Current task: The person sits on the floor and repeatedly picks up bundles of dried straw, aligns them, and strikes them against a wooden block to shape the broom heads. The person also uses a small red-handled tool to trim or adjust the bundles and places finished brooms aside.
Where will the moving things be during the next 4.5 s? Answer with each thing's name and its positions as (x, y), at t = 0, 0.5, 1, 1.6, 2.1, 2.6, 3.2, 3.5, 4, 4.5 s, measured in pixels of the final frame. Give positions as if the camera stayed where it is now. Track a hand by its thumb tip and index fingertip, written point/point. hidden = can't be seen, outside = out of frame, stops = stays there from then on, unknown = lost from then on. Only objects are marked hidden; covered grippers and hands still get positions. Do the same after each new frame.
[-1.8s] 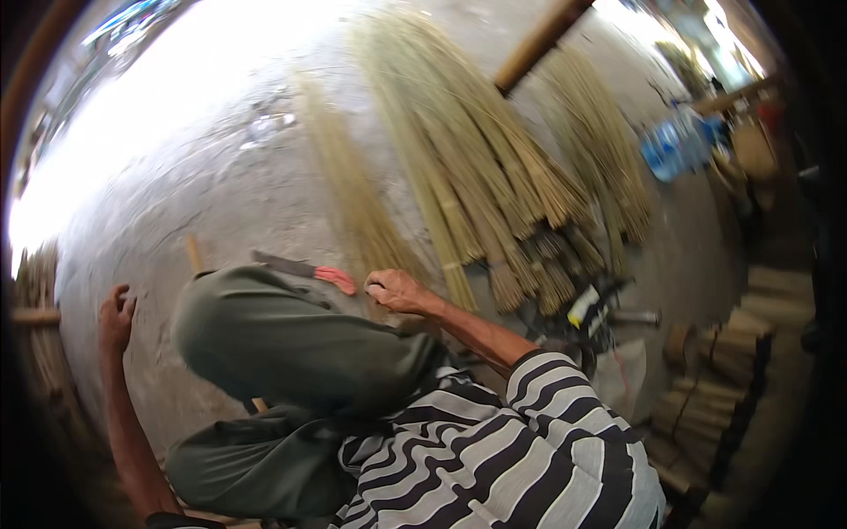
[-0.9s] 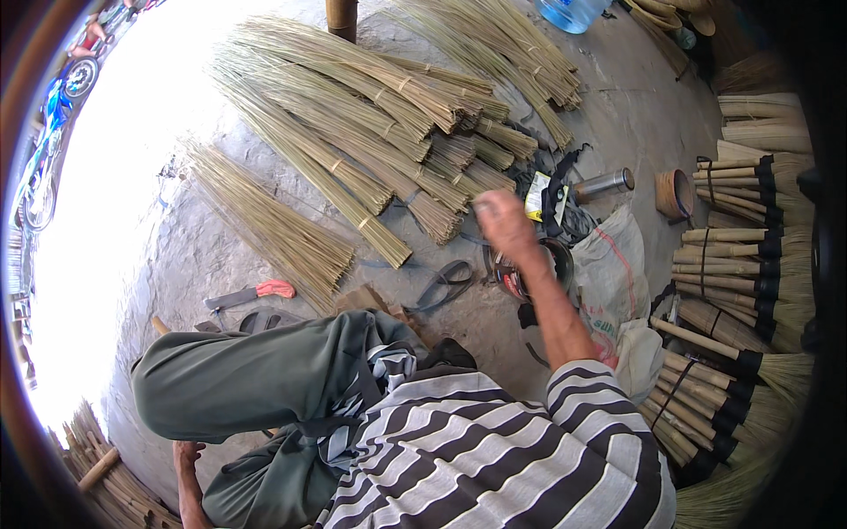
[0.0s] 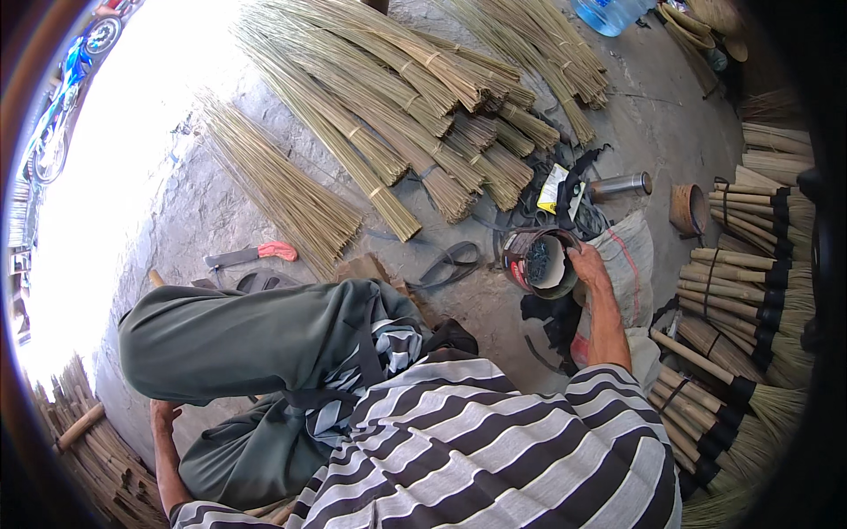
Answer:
open tin can: (540, 262) (531, 300) stops
black rubber strip: (577, 175) (577, 175) (577, 175) (604, 183) (638, 183) (577, 206) (574, 194) (572, 190) (574, 192) (571, 158)
white, yellow and red packet: (555, 189) (555, 189) (555, 189) (555, 189) (555, 189) (559, 193) (563, 191) (562, 190) (563, 190) (558, 169)
left hand: (171, 385)/(166, 379) (171, 390)/(167, 384) (169, 393)/(165, 389) (165, 389)/(162, 386) (159, 382)/(157, 379) (159, 392)/(156, 382) (162, 402)/(160, 399) (161, 403)/(159, 402) (161, 391)/(157, 387) (153, 373)/(148, 367)
right hand: (569, 250)/(567, 240) (565, 290)/(553, 276) (566, 240)/(559, 231) (632, 185)/(635, 187) (673, 178)/(677, 181) (585, 217)/(583, 216) (565, 207)/(586, 213) (560, 196)/(574, 207) (575, 199)/(585, 201) (564, 173)/(577, 165)

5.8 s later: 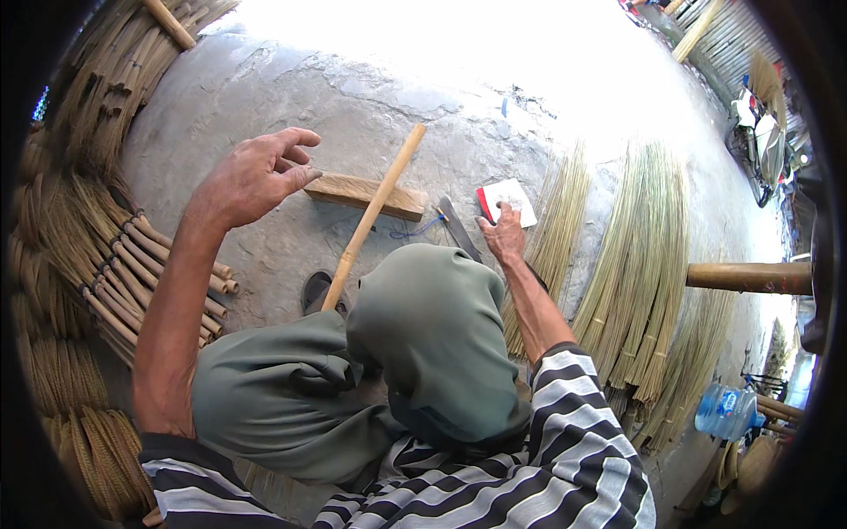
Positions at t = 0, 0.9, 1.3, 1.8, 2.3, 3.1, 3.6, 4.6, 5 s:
black rubber strip: (536, 278) (587, 284) (730, 448) hidden hidden hidden hidden hidden hidden
white, yellow and red packet: (507, 204) (500, 220) stops
bundle of dried straw: hidden hidden hidden hidden hidden (592, 305) (612, 232) (297, 17) (245, 88)
left hand: (311, 170)/(307, 143) (324, 161)/(323, 137) (354, 182)/(360, 165) (330, 162)/(335, 155) (315, 158)/(321, 152) (333, 193)/(329, 180) (449, 173)/(440, 155) (357, 20)/(355, 29) outside/(218, 0)
right hand: (484, 219)/(503, 202) (611, 239)/(603, 235) unknown

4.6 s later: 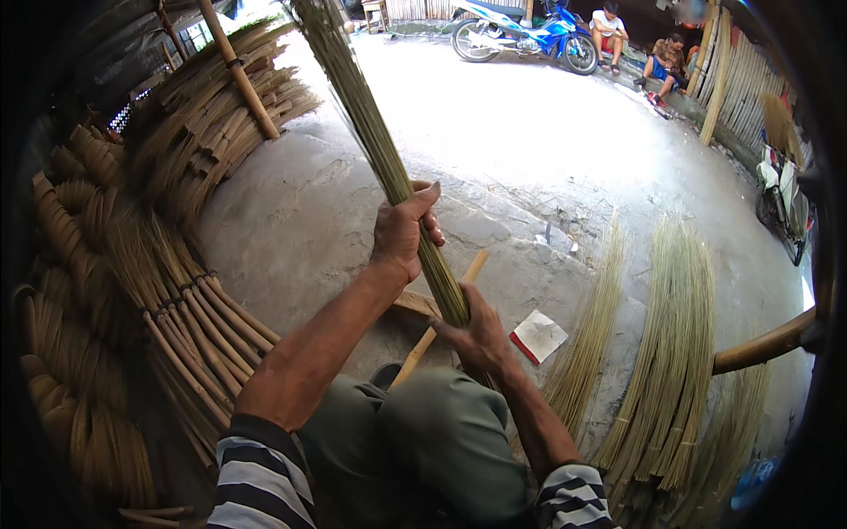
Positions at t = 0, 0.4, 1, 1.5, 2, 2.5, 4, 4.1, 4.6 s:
bundle of dried straw: (384, 159) (344, 214) (336, 200) (288, 219) (291, 217) (364, 191) (336, 281) (342, 283) (414, 356)
left hand: (431, 182)/(428, 186) (335, 149)/(339, 150) (334, 140)/(335, 142) (243, 177)/(251, 190) (247, 177)/(255, 187) (411, 190)/(411, 195) (316, 404)/(310, 395) (320, 402)/(314, 392) (345, 368)/(348, 360)
right hand: (435, 328)/(453, 293) (461, 351)/(463, 338) (398, 309)/(415, 254) (471, 321)/(479, 307) (426, 317)/(426, 296) (405, 294)/(419, 247) (559, 218)/(588, 215) (528, 208)/(564, 188) (447, 353)/(447, 345)

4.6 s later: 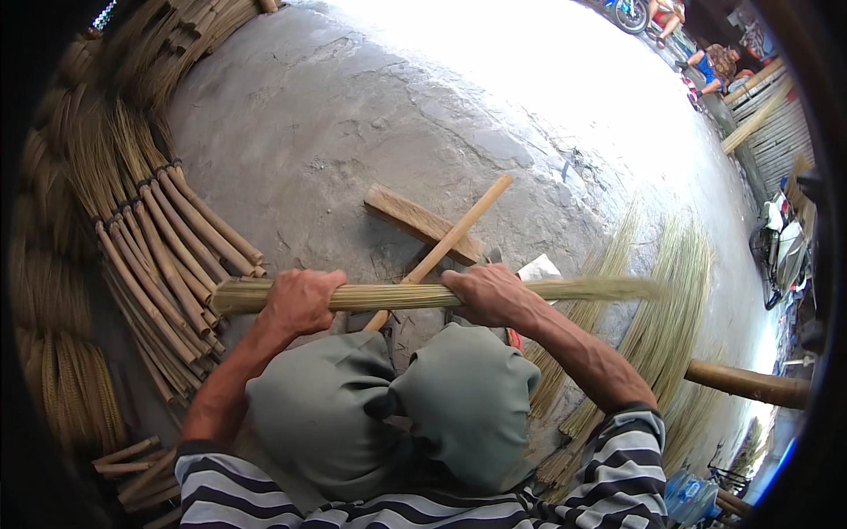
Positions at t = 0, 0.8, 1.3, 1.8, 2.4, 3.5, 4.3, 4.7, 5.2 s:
bundle of dried straw: (417, 295) (599, 224) (490, 181) (259, 154) (234, 181) (612, 354) (605, 358) stops
bundle of dried straw: (646, 372) (646, 372) (646, 372) (646, 372) (646, 372) (646, 372) (663, 385) (708, 416) (674, 256)
left hand: (327, 299)/(332, 291) (347, 277)/(357, 247) (446, 173)/(470, 106) (287, 142)/(287, 135) (297, 193)/(291, 183) (493, 216)/(472, 170) (467, 220)/(461, 187) (505, 234)/(499, 198) (640, 241)/(602, 184)
right hand: (456, 297)/(458, 288) (608, 247)/(615, 248) (547, 194)/(552, 182) (444, 213)/(413, 172) (481, 278)/(491, 234) (576, 360)/(585, 365) (602, 394)/(614, 393) (629, 374)/(624, 365) (552, 310)/(593, 263)

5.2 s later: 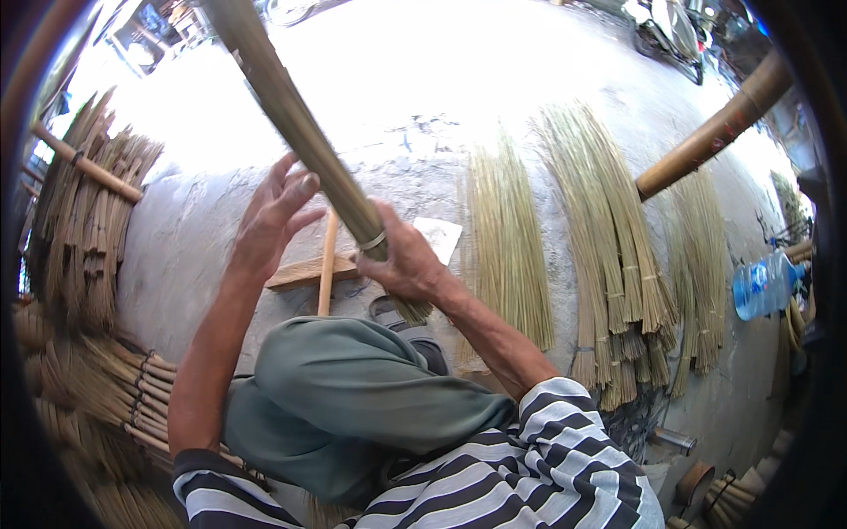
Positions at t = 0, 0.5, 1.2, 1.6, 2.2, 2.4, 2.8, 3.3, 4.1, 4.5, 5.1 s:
bundle of dried straw: (318, 159) (203, 213) (483, 161) (492, 173) (258, 181) (181, 212) (225, 150) (365, 109) (226, 272) (269, 263) (306, 249)
left hand: (307, 174)/(308, 158) (178, 156)/(186, 163) (265, 207)/(259, 205) (280, 217)/(278, 213) (279, 172)/(291, 174) (182, 166)/(188, 176) (229, 154)/(234, 128) (272, 243)/(267, 213) (278, 418)/(263, 408) (270, 389)/(256, 371) (237, 287)/(236, 264)
right hand: (357, 261)/(365, 204) (336, 301)/(328, 248) (516, 174)/(514, 158) (535, 197)/(534, 169) (350, 262)/(357, 219) (302, 284)/(298, 236) (274, 229)/(284, 206) (336, 109)/(339, 111) (395, 168)/(399, 164) (279, 277)/(249, 240) (385, 232)/(400, 226)

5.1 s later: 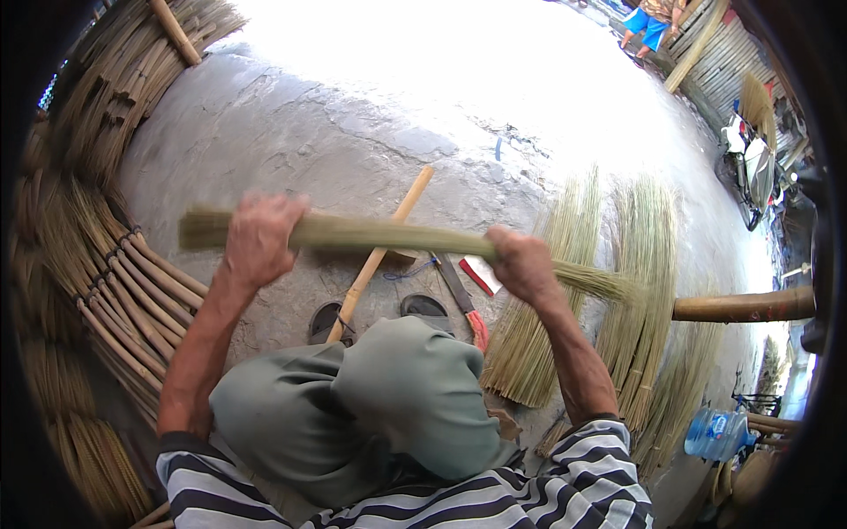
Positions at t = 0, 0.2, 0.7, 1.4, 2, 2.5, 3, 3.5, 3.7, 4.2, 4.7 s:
bundle of dried straw: (417, 239) (502, 140) (582, 221) (316, 180) (366, 95) (149, 244) (162, 238) (204, 171) (351, 164) (599, 271) (567, 306)
left hand: (292, 229)/(304, 203) (272, 160)/(286, 97) (297, 261)/(300, 226) (300, 203)/(299, 187) (326, 254)/(315, 208) (113, 168)/(117, 162) (162, 207)/(159, 199) (131, 78)/(151, 60) outside (382, 186)/(361, 162) (368, 217)/(358, 201)
right hand: (479, 248)/(495, 250) (528, 197)/(536, 206) (583, 233)/(589, 229) (322, 177)/(320, 166) (277, 208)/(291, 218) (500, 160)/(461, 122) (524, 272)/(520, 249) (316, 265)/(336, 126) (388, 245)/(399, 177) (583, 307)/(593, 299) (553, 334)/(572, 334)

